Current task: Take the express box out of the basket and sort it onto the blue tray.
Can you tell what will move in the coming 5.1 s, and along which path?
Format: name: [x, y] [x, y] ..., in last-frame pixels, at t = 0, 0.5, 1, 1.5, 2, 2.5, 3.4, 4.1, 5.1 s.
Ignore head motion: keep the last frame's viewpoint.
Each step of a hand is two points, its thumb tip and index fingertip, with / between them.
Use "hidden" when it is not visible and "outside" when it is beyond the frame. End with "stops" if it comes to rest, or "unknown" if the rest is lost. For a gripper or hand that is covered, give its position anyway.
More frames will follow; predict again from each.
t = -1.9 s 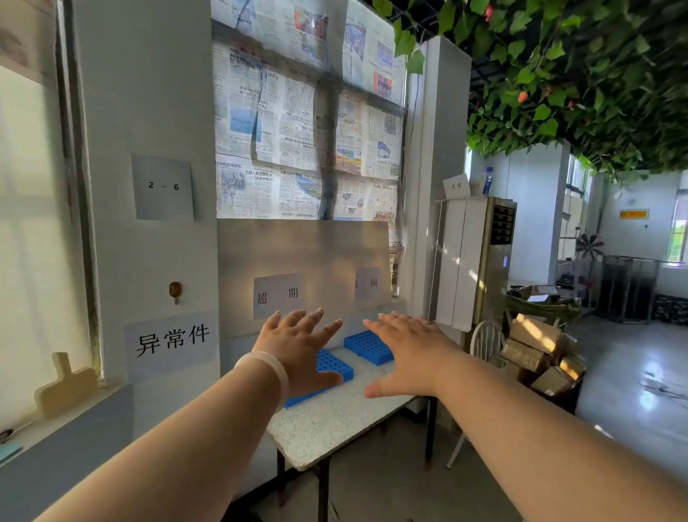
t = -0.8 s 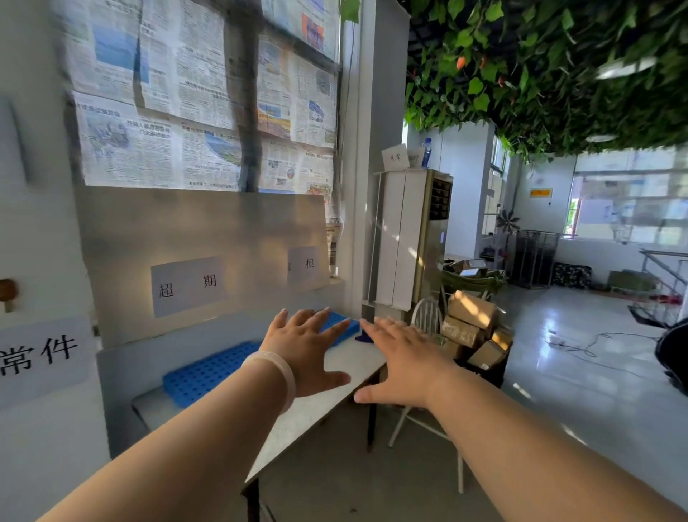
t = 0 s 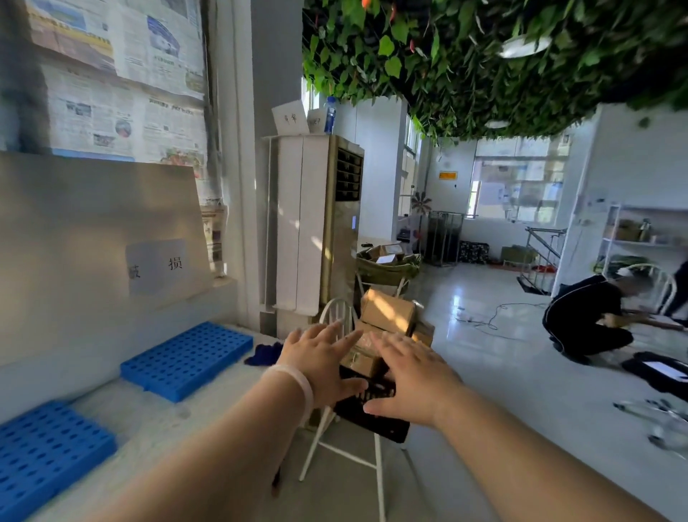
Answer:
tall cardboard box with blue note: [388, 312] [388, 312] [388, 312] [388, 312] [389, 321] [393, 314] [311, 315] [219, 321] [196, 322]
left hand: [370, 377]/[365, 321] [375, 321]/[378, 293] [391, 305]/[390, 287] [389, 292]/[385, 280] [384, 293]/[376, 289] [384, 289]/[375, 284] [307, 289]/[287, 290] [210, 314]/[182, 305] [178, 307]/[162, 308]
right hand: [362, 400]/[373, 324] [375, 325]/[391, 290] [394, 304]/[408, 286] [404, 297]/[415, 292] [405, 298]/[418, 305] [404, 293]/[411, 302] [330, 285]/[334, 292] [240, 303]/[251, 296] [217, 298]/[225, 295]

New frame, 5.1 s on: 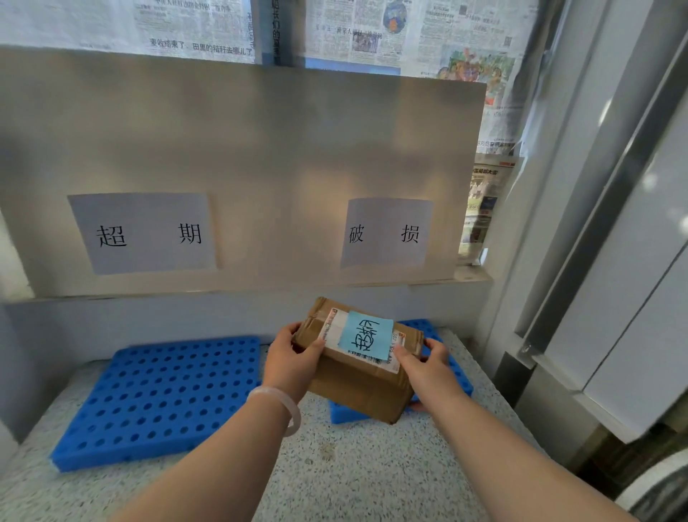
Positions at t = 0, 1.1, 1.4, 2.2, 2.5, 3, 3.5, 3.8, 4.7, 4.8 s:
tall cardboard box with blue note: [360, 357] [369, 353] [381, 363] [246, 363] [202, 363] [165, 359] [129, 359] [124, 354] [117, 353] [117, 353]
left hand: [322, 337]/[307, 323] [392, 371]/[352, 311] [401, 374]/[363, 320] [249, 367]/[221, 326] [195, 365]/[180, 327] [152, 359]/[144, 329] [117, 365]/[106, 329] [109, 359]/[104, 325] [162, 353]/[160, 311] [185, 361]/[184, 316]
right hand: [396, 344]/[420, 338] [390, 352]/[412, 313] [397, 356]/[405, 317] [244, 354]/[256, 323] [195, 355]/[212, 326] [153, 353]/[174, 326] [114, 358]/[134, 329] [109, 354]/[131, 325] [151, 367]/[178, 320] [173, 373]/[200, 325]

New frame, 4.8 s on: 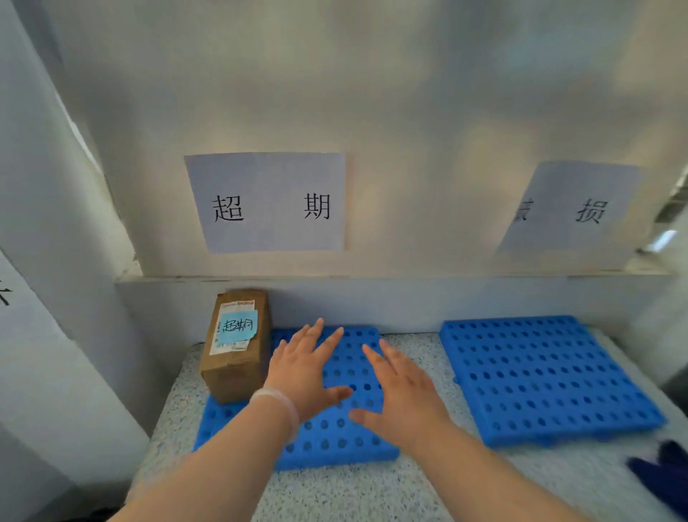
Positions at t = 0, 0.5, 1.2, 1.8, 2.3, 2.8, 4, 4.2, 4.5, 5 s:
left hand: [353, 383]/[341, 321] outside unknown
right hand: [348, 403]/[367, 337] outside unknown

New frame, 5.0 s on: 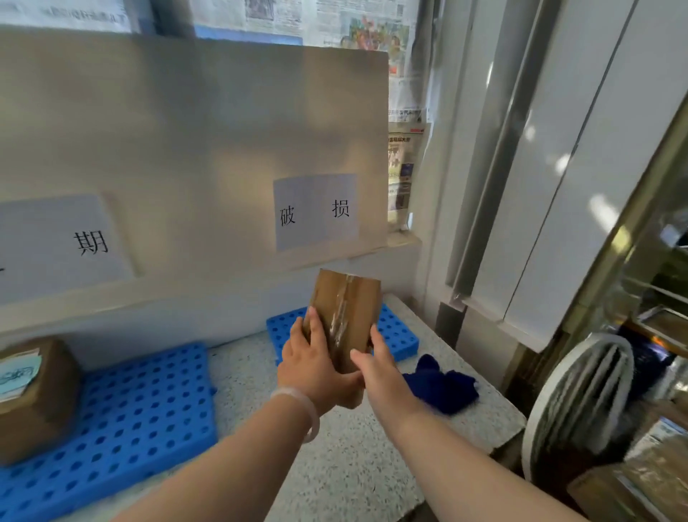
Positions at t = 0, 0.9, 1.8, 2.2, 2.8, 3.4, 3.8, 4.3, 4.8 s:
cardboard box with flower drawing: [345, 328] [304, 333] [263, 324] [212, 339] [123, 382] [90, 389] [80, 388] [79, 371] [74, 367]
left hand: [368, 365]/[310, 305] [278, 339]/[258, 307] [246, 331]/[234, 308] [196, 346]/[184, 319] [124, 395]/[94, 365] [86, 408]/[62, 382] [78, 444]/[75, 419] [73, 432]/[65, 411] [80, 421]/[69, 402]
right hand: [345, 346]/[369, 318] [303, 347]/[333, 321] [256, 334]/[284, 297] [206, 348]/[228, 308] [117, 393]/[133, 352] [83, 401]/[100, 362] [83, 444]/[83, 400] [80, 425]/[77, 375] [75, 425]/[79, 369]

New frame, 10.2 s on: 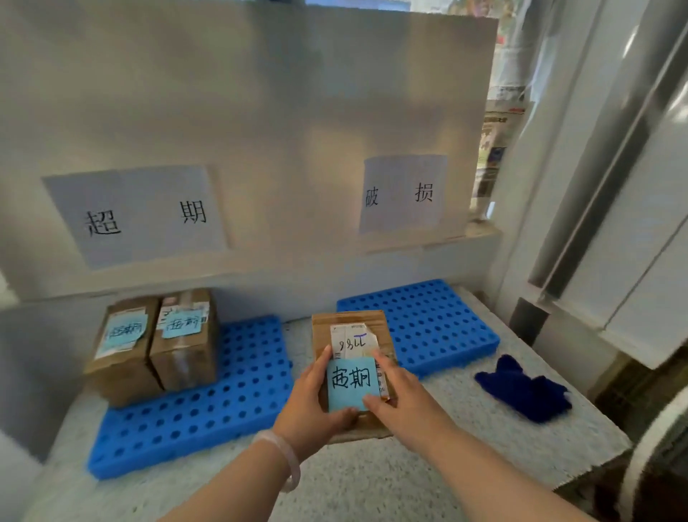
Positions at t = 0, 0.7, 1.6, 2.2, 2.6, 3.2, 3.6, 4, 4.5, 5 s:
flat cardboard box with blue note: [354, 373] [250, 394] [237, 374] [236, 351] [235, 347] [232, 326] [231, 329] [231, 329] hidden hidden
left hand: [360, 409]/[329, 343] [243, 412]/[222, 370] [236, 432]/[225, 386] [230, 396]/[227, 366] [231, 400]/[224, 375] [237, 371]/[224, 346] [243, 377]/[231, 346] [323, 395]/[315, 344] [612, 490]/[615, 416] outside
right hand: [362, 392]/[374, 343] [252, 410]/[262, 363] [245, 426]/[246, 380] [247, 416]/[247, 365] [241, 420]/[245, 376] [233, 384]/[236, 340] [240, 398]/[248, 346] [308, 418]/[322, 358] [574, 508]/[610, 436] outside

